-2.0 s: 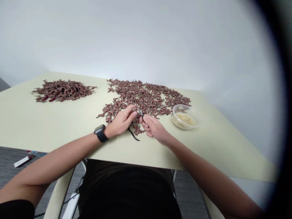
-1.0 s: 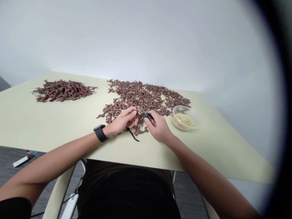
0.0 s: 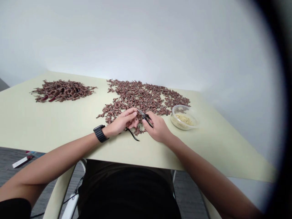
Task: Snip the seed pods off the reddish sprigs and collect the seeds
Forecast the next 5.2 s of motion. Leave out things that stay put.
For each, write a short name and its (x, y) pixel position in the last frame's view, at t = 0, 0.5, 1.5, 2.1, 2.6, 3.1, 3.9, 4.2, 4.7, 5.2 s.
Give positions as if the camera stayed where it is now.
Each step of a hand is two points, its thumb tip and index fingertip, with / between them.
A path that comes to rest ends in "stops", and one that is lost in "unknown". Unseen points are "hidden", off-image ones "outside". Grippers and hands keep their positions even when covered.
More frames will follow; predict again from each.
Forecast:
left hand: (137, 113)/(138, 116) (137, 113)/(139, 116) (138, 114)/(141, 112) (137, 113)/(138, 109) (137, 114)/(139, 110) (137, 114)/(139, 109) (137, 114)/(139, 110) (135, 115)/(137, 108) (136, 112)/(139, 113) (136, 113)/(138, 116)

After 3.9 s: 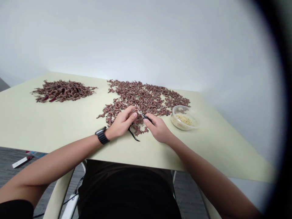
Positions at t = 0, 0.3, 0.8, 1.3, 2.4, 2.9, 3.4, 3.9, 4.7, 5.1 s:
black-handled snips: (144, 116) (143, 117) (149, 114) (145, 118) (143, 122) (144, 122) (144, 121) (145, 121) (147, 113) (144, 117)
reddish sprig: (136, 111) (136, 111) (137, 111) (138, 113) (135, 117) (136, 117) (136, 117) (137, 116) stops
left hand: (137, 115)/(140, 110) (135, 115)/(138, 109) (137, 112)/(139, 113) (137, 113)/(138, 116) (134, 117)/(137, 118) (136, 117)/(138, 117) (136, 118)/(139, 116) (134, 119)/(138, 113) (136, 115)/(138, 118) (137, 114)/(137, 120)
right hand: (144, 120)/(147, 125) (146, 117)/(146, 126) (147, 118)/(151, 122) (146, 123)/(147, 122) (144, 125)/(144, 126) (144, 126)/(145, 126) (145, 124)/(145, 126) (146, 118)/(146, 127) (150, 115)/(150, 123) (145, 122)/(144, 119)

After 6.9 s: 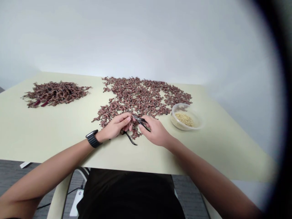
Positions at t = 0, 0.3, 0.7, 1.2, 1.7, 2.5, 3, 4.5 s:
right hand: (141, 126)/(141, 124) (141, 126)/(142, 125) (141, 121)/(140, 130) (142, 124)/(143, 124) (141, 125)/(143, 124) (143, 121)/(145, 126) (141, 126)/(142, 124) (141, 125)/(141, 124)

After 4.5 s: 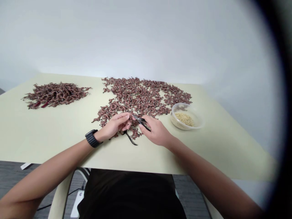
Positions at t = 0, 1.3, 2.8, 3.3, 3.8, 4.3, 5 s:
black-handled snips: (141, 121) (140, 120) (141, 121) (141, 121) (140, 120) (142, 121) (147, 122)
reddish sprig: (131, 118) (131, 117) (132, 117) (132, 117) (132, 115) (81, 96) hidden
left hand: (130, 116)/(133, 120) (130, 117)/(133, 121) (132, 119)/(131, 123) (132, 120)/(132, 121) (130, 118)/(133, 116) (87, 97)/(80, 95) (93, 99)/(92, 98)
right hand: (141, 126)/(141, 124) (141, 126)/(142, 124) (142, 126)/(144, 125) (142, 124)/(146, 129) (142, 123)/(144, 129) (142, 124)/(144, 122) (146, 125)/(149, 119)

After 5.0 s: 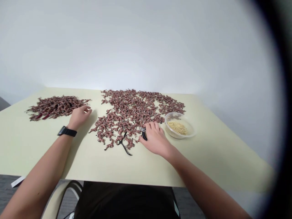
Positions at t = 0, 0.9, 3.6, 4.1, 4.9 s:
black-handled snips: (143, 131) (149, 133) stops
right hand: (141, 135)/(144, 129) (175, 124)/(174, 127) (173, 122)/(174, 124) stops

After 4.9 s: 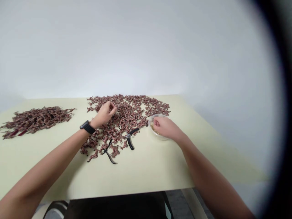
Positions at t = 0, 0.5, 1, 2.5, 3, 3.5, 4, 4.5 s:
reddish sprig: (115, 108) (122, 132) (127, 135) stops
left hand: (117, 108)/(115, 109) (127, 135)/(123, 133) (128, 136)/(129, 135) (132, 141)/(133, 138) (132, 143)/(133, 138) (131, 141)/(133, 137) stops
right hand: (156, 125)/(158, 127) (146, 122)/(148, 124) (138, 130)/(139, 130) (134, 140)/(134, 140) (134, 141)/(134, 141) (133, 140)/(133, 141) (132, 140)/(134, 141) (129, 138)/(134, 139)

